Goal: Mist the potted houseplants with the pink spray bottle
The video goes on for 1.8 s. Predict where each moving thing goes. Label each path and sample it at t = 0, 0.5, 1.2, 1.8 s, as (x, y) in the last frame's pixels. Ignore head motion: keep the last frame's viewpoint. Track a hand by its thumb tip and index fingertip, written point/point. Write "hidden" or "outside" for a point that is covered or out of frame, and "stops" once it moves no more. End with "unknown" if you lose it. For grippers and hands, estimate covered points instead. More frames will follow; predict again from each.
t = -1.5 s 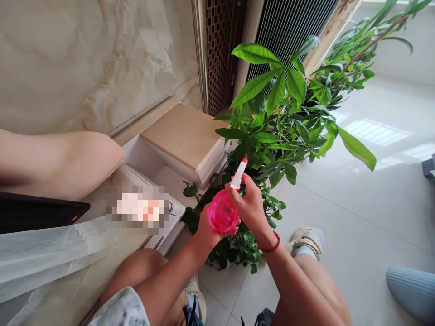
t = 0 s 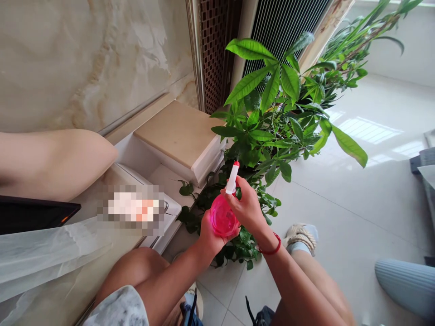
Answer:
pink spray bottle: (225, 214) (231, 221) (236, 223) (236, 216)
left hand: (218, 206)/(230, 205) (224, 211)/(236, 211) (229, 209)/(241, 212) (228, 202)/(239, 199)
right hand: (224, 189)/(227, 186) (233, 194)/(236, 191) (245, 202)/(245, 195) (246, 203)/(246, 184)

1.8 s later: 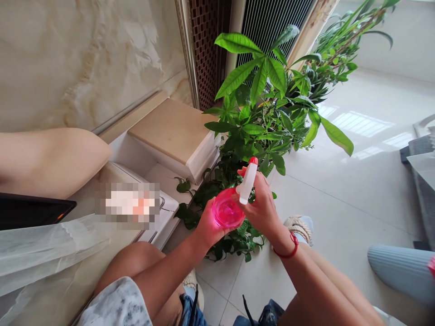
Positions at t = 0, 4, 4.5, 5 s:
pink spray bottle: (230, 207) outside (430, 161) (426, 172)
left hand: (223, 194)/(233, 192) (373, 182)/(390, 183) (371, 143)/(380, 157) (370, 156)/(385, 163)
right hand: (239, 193)/(238, 175) (426, 66)/outside outside outside/(432, 97)

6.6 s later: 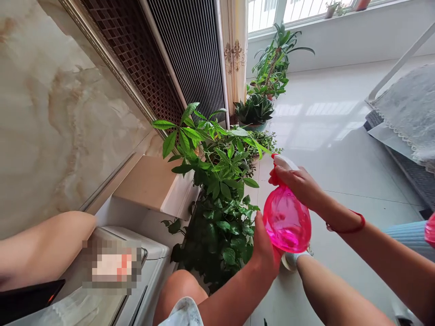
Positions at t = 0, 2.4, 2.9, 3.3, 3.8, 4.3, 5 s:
pink spray bottle: (286, 216) (211, 268) (197, 276) (198, 260) (200, 255) (197, 258) (195, 262)
left hand: (260, 208)/(282, 207) (207, 250)/(214, 250) unknown
right hand: (270, 166)/(273, 179) (207, 249)/(208, 238) (198, 250)/(199, 238) (192, 237)/(195, 231) (196, 232)/(199, 227) (192, 237)/(193, 230) (189, 241)/(189, 232)

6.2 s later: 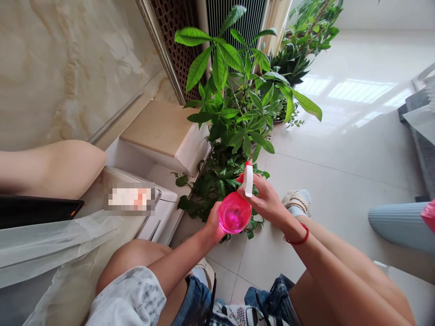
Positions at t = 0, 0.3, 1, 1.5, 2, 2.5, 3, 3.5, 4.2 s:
pink spray bottle: (235, 211) (250, 216) (282, 219) (281, 222) (277, 226) (272, 204) (271, 198) stops
left hand: (225, 200)/(237, 202) (238, 205)/(253, 208) (264, 206)/(279, 214) (264, 212)/(280, 220) (268, 215)/(281, 219) (254, 195)/(268, 201) (256, 192)/(269, 197) (260, 193)/(272, 197) (259, 194)/(272, 198)
right hand: (238, 188)/(238, 186) (250, 187)/(253, 184) (294, 180)/(289, 183) (289, 184)/(287, 186) (277, 187)/(280, 193) (282, 168)/(282, 169) (279, 162)/(280, 164) stops

